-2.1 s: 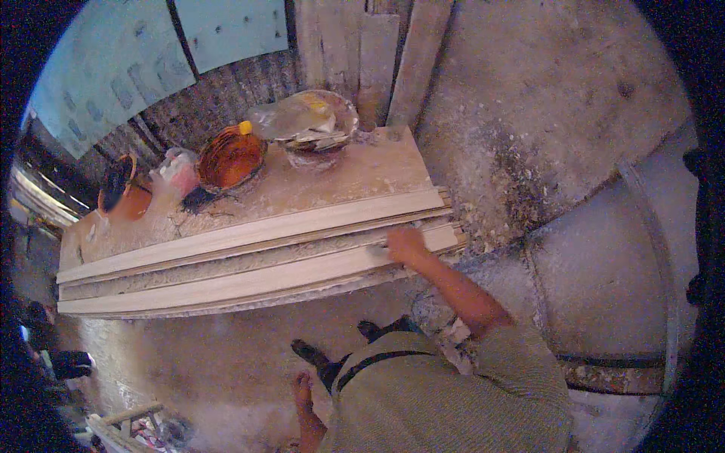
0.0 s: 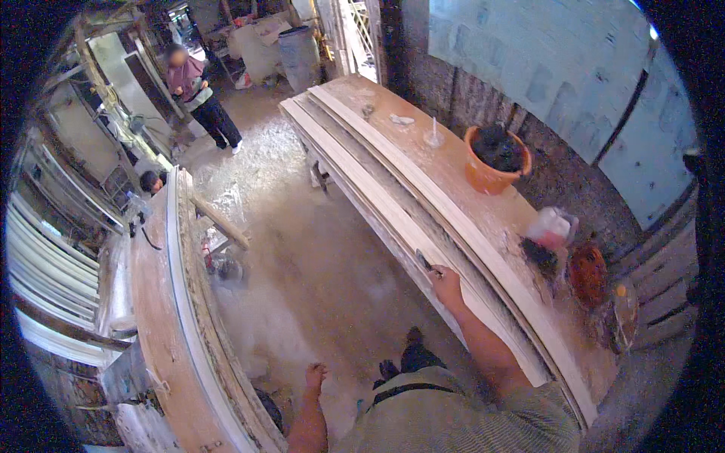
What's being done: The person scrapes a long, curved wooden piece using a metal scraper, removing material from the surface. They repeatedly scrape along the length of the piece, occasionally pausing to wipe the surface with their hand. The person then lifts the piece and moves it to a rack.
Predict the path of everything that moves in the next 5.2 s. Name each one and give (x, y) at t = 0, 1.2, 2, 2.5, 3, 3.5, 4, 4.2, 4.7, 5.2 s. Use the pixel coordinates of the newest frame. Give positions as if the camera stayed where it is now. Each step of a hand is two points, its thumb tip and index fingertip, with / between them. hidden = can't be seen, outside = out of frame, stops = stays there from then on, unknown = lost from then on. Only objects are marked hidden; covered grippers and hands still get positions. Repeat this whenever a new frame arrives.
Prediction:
metal scraper: (425, 262) (313, 137) (291, 105) (341, 88) (352, 93) stops
long white molding strip: (417, 249) (417, 249) (417, 249) (417, 249) (417, 249) (417, 249) (417, 249) (417, 249) (422, 249) (400, 231)
left hand: (323, 366)/(324, 364) (272, 264)/(274, 265) (245, 239)/(251, 243) (249, 213)/(253, 217) (268, 181)/(270, 185) (320, 196)/(322, 198) (378, 222)/(380, 225) (401, 186)/(402, 188) (382, 173)/(376, 163) (364, 190)/(345, 183)
right hand: (432, 274)/(434, 266) (310, 134)/(314, 131) (284, 103)/(287, 103) (339, 87)/(342, 81) (407, 170)/(412, 164) (365, 356)/(369, 362) (387, 365)/(392, 371) (408, 360)/(414, 364) (462, 324)/(483, 311) (468, 330)/(483, 312)

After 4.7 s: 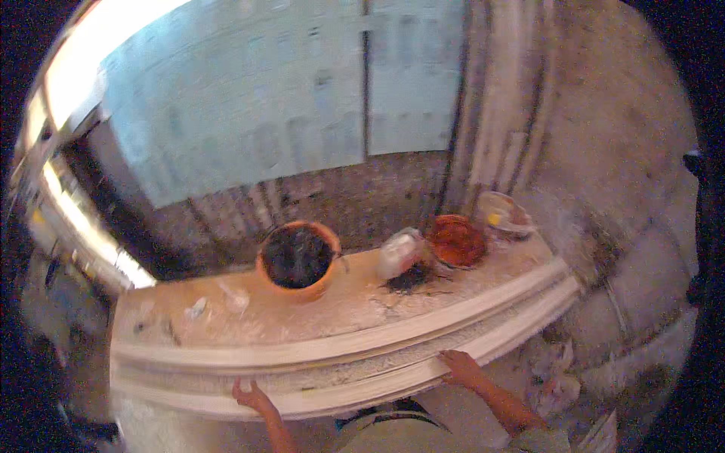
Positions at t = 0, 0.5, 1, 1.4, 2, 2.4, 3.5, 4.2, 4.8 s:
long white molding strip: (357, 392) (327, 402) (325, 400) (325, 390) (319, 375) (306, 351) (306, 361) (308, 351) (309, 354)
long white molding strip: (346, 345) (346, 345) (346, 345) (346, 345) (346, 345) (346, 345) (346, 345) (307, 346) (309, 350)
left hand: (252, 381)/(239, 381) (261, 405)/(243, 417) (253, 406)/(239, 411) (250, 393)/(234, 396) (255, 379)/(239, 386) (247, 351)/(230, 356) (249, 359)/(229, 367) (256, 343)/(226, 364) (257, 344)/(229, 367)
right hand: (443, 378)/(439, 356) (452, 376)/(441, 357) (469, 362)/(461, 350) (483, 342)/(477, 338) (487, 322)/(483, 317) (473, 305)/(471, 301) (462, 322)/(451, 304) (462, 326)/(449, 306) (457, 325)/(442, 308)

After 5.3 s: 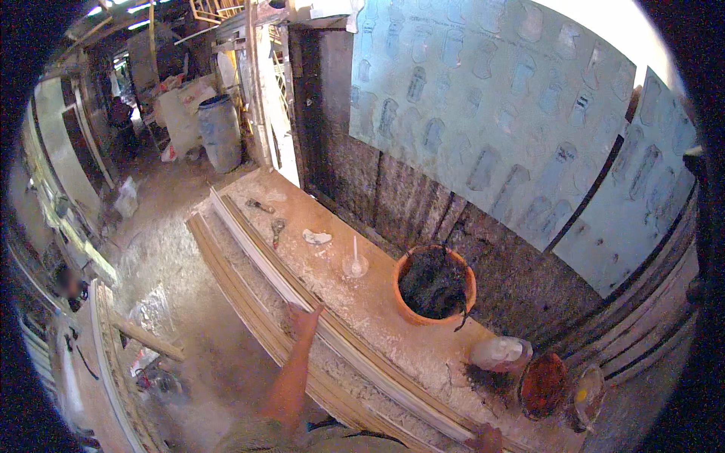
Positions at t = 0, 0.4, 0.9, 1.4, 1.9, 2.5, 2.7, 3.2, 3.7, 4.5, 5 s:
long white molding strip: (357, 360) (356, 365) (319, 373) (277, 372) (167, 271) (59, 262) (56, 240) (60, 212) (64, 209) (44, 235) (31, 261)
long white molding strip: (360, 357) (354, 367) (301, 387) (205, 387) (91, 269) (54, 226) (55, 211) (59, 175) (63, 169) (37, 202) (24, 226)
left hand: (321, 309)/(288, 304) (312, 312)/(291, 301) (299, 336)/(281, 317) (235, 344)/(203, 307) (90, 255)/(108, 238) (34, 196)/(40, 192) (35, 183)/(40, 179) (43, 165)/(49, 160) (51, 169)/(53, 167) (31, 201)/(31, 201) (20, 227)/(20, 228)
right hand: (469, 441)/(477, 429) (470, 450)/(476, 440) (494, 431)/(498, 418) (489, 408)/(495, 392) (273, 412)/(272, 397) (174, 321)/(169, 313) (152, 294)/(150, 290) (131, 236)/(129, 235) (125, 218)/(123, 218) (91, 230)/(89, 232) (70, 256)/(70, 257)

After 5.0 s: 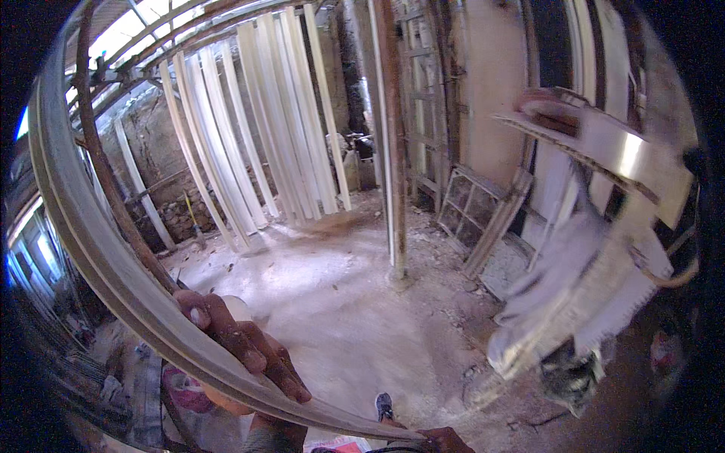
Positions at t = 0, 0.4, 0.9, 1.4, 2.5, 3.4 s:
long white molding strip: (255, 393) (220, 294) (206, 229) (209, 196) (195, 177) (204, 176)
long white molding strip: (249, 402) (216, 300) (203, 233) (208, 197) (195, 178) (203, 176)
left hand: (185, 378)/(201, 356) (194, 205)/(202, 197) (199, 164)/(197, 160) (206, 147)/(198, 148) (200, 145)/(199, 142) (208, 157)/(201, 160)
right hand: (422, 444)/(422, 440) (371, 358)/(373, 357) (321, 280)/(318, 279) (295, 222)/(294, 223) (250, 196)/(249, 198) (248, 197)/(245, 198)

